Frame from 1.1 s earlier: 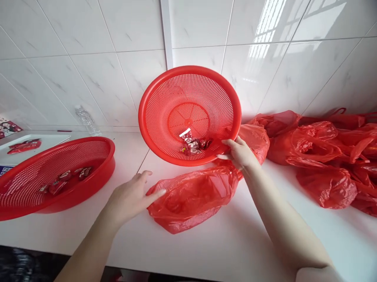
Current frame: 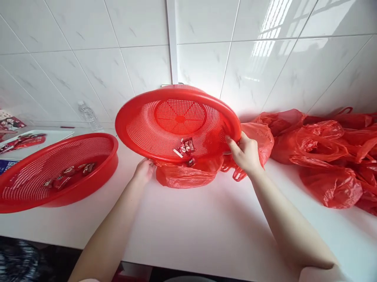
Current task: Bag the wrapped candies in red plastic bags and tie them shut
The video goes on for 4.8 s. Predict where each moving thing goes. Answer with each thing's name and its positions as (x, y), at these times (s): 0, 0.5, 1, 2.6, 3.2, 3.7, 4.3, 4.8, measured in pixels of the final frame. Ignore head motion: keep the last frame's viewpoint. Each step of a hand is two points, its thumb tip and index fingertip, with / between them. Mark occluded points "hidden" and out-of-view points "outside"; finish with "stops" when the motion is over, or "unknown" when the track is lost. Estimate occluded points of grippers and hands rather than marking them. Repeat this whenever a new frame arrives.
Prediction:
red plastic colander: (179, 124) (173, 117) (166, 110) outside (30, 207) (54, 162) stops
red plastic colander: (59, 172) (59, 172) (59, 172) (165, 141) stops
red plastic bag: (187, 173) (186, 173) (193, 174) (192, 175) (192, 175) (204, 169) (198, 158) (197, 177)
bunch of wrapped candies: (186, 150) (180, 173) (180, 173) (180, 173) (180, 173) hidden hidden hidden
left hand: (156, 160)/(154, 155) (153, 152)/(154, 153) (180, 176)/(181, 162) (160, 161)/(161, 155) (162, 163)/(160, 148) (177, 174)/(177, 171) (155, 115)/(157, 104) (208, 140)/(211, 156)

